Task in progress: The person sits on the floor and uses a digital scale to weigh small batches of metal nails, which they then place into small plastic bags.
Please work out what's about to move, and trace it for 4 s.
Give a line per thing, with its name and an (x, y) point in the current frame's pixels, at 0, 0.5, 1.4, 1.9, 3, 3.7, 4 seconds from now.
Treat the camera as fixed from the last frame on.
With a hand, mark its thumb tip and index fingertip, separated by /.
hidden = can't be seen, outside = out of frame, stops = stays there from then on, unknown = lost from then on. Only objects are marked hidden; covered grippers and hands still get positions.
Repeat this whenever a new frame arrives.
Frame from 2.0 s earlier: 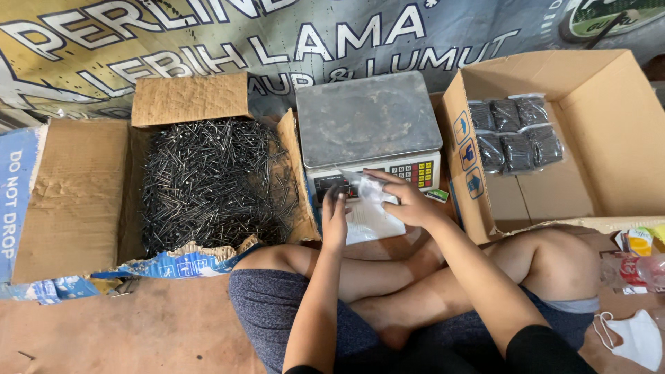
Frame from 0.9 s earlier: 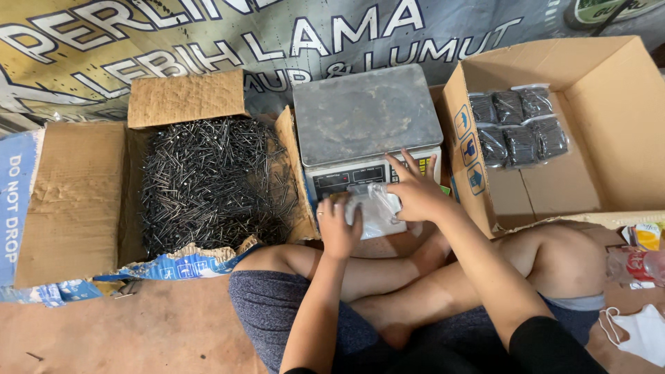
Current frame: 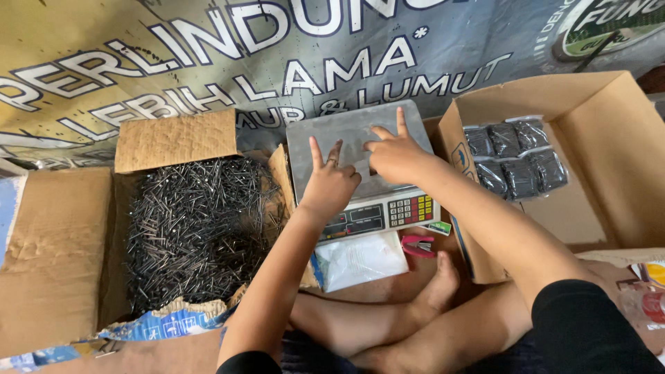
small clear plastic bag: (359, 166) (365, 150) (362, 154) stops
left hand: (350, 188)/(353, 186) (353, 160)/(359, 159) (343, 160)/(358, 159) (345, 165)/(353, 163) (351, 169)/(356, 163) (349, 166)/(353, 165) (353, 162)/(360, 161)
right hand: (389, 175)/(379, 178) (382, 158)/(375, 146) (374, 151)/(363, 153) (374, 158)/(366, 154) (373, 155)/(366, 156) (368, 157)/(364, 158) (380, 160)/(370, 154)

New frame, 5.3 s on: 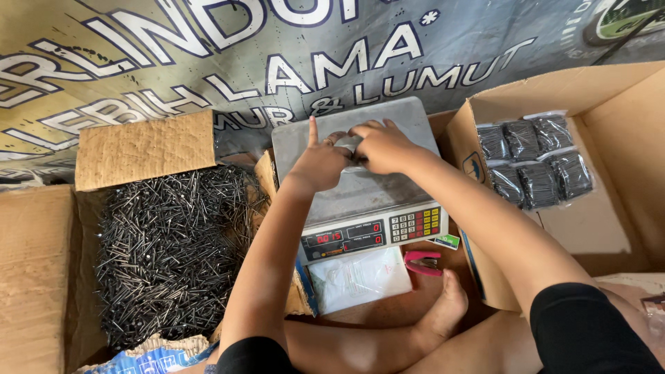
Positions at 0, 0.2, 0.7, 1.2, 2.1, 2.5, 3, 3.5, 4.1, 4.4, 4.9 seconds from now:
left hand: (338, 170)/(351, 171) (338, 170)/(352, 166) (340, 176)/(349, 174) (346, 176)/(354, 176) (355, 186)/(361, 175) (351, 195)/(353, 176) (263, 315)/(253, 281) outside (202, 324)/(184, 289) (233, 296)/(212, 264) (225, 282)/(207, 257)
right hand: (359, 170)/(357, 167) (373, 169)/(362, 163) (374, 169)/(368, 163) (373, 174)/(369, 161) (360, 170)/(362, 165) (360, 168)/(359, 159) (391, 206)/(389, 190) (272, 295)/(267, 270) (244, 338)/(220, 278) (247, 334)/(229, 277) (254, 318)/(231, 281)

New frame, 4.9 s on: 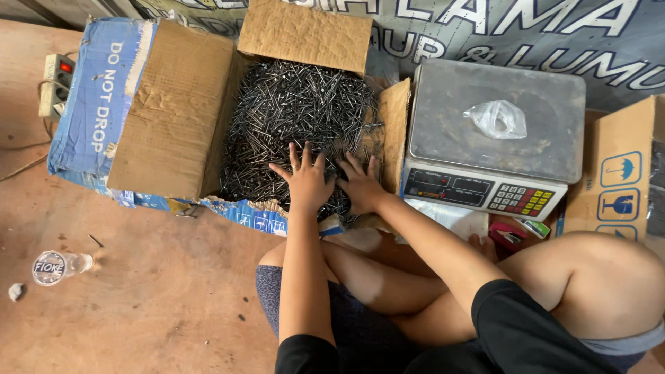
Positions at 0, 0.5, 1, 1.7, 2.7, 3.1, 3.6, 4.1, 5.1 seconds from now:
handful of dark metal nails: hidden hidden hidden hidden hidden hidden (364, 154) (359, 153) (351, 159)
left hand: (336, 184)/(327, 156) (341, 178)/(335, 154) (343, 179)/(336, 154) (343, 182)/(337, 159) (345, 183)/(340, 162) (343, 183)/(337, 165) (358, 170)/(345, 152) (356, 174)/(354, 147) (351, 170)/(354, 157)
right hand: (345, 224)/(334, 186) (361, 172)/(356, 169) (367, 188)/(351, 167) (356, 187)/(351, 182) (364, 187)/(365, 189) (371, 178)/(370, 185) (351, 168)/(353, 164) (349, 158)/(347, 156) (342, 172)/(337, 163)

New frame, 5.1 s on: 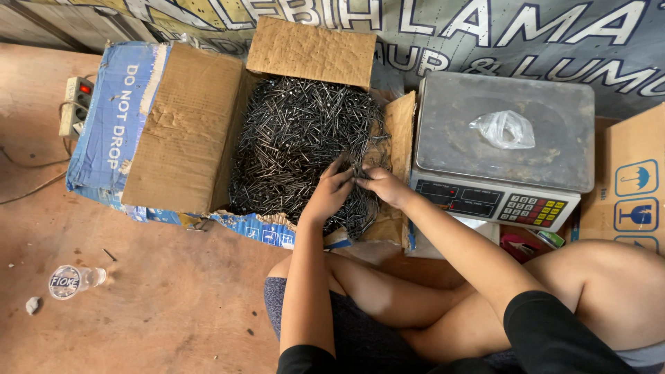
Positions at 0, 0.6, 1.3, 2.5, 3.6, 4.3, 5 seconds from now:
handful of dark metal nails: (357, 173) (364, 169) (353, 170) (359, 172) (362, 175) (374, 190) (397, 152)
left hand: (357, 185)/(360, 172) (372, 191)/(366, 182) (360, 189)/(356, 187) (360, 169)/(355, 151) (362, 172)/(359, 174) (355, 176)/(348, 165) (374, 184)/(370, 174)
right hand: (348, 187)/(343, 178) (358, 157)/(351, 160) (347, 179)/(350, 176) (345, 182)/(344, 184) (353, 187)/(349, 192) (355, 206)/(360, 202) (387, 168)/(385, 162)

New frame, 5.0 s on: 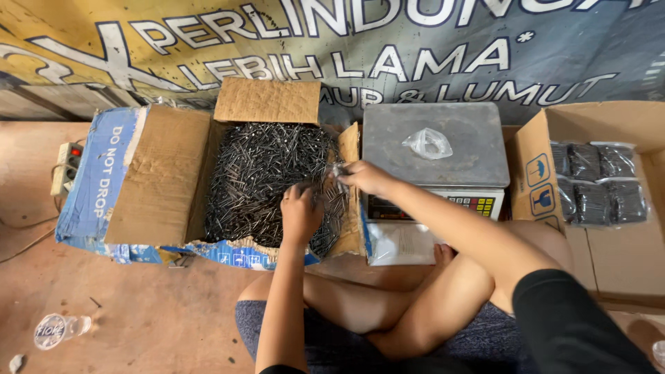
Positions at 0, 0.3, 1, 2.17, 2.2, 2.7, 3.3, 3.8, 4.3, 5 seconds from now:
small clear plastic bag: (428, 144) (428, 144) (430, 139) (426, 153) (427, 153) (422, 153) (413, 154) (429, 159) (442, 145) (431, 148)
handful of dark metal nails: (338, 171) (433, 131) (441, 133) (428, 154) (427, 155) (423, 157) (415, 159) (431, 162) hidden hidden
left hand: (323, 201)/(320, 193) (403, 188)/(408, 171) (433, 156)/(436, 153) (416, 162)/(420, 160) (416, 162)/(420, 161) (413, 163)/(416, 163) (408, 167)/(409, 168) (419, 171)/(420, 170) (425, 156)/(425, 154) (423, 161)/(426, 158)
right hand: (330, 185)/(331, 182) (423, 137)/(426, 131) (428, 138)/(430, 136) (438, 165)/(434, 160) (438, 165)/(434, 161) (432, 166)/(430, 161) (421, 166)/(416, 161) (449, 168)/(441, 163) (462, 141)/(464, 145) (439, 154)/(438, 146)

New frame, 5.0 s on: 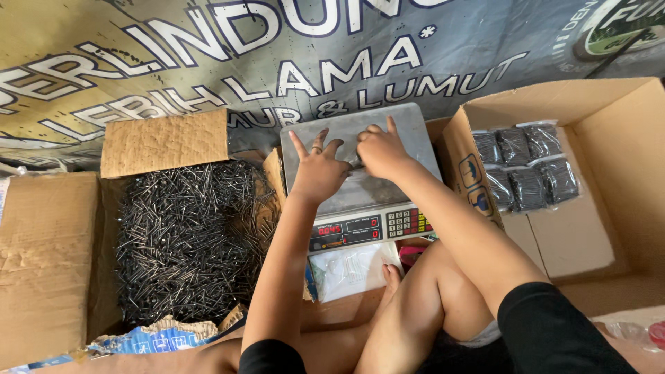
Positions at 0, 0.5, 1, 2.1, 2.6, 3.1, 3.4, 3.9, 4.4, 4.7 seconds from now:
left hand: (348, 181)/(350, 177) (352, 175)/(348, 169) (351, 174)/(350, 169) (258, 269)/(237, 242) (258, 258)/(237, 233) (257, 258)/(239, 237) (254, 255)/(238, 239) (247, 249)/(233, 239) (251, 249)/(237, 238) (254, 252)/(238, 237)
right hand: (365, 168)/(362, 159) (382, 165)/(377, 160) (374, 166)/(369, 160) (265, 241)/(258, 237) (267, 230)/(266, 240) (271, 241)/(272, 242) (263, 236)/(264, 239) (268, 252)/(271, 256) (274, 260)/(271, 265) (270, 262)/(270, 265)

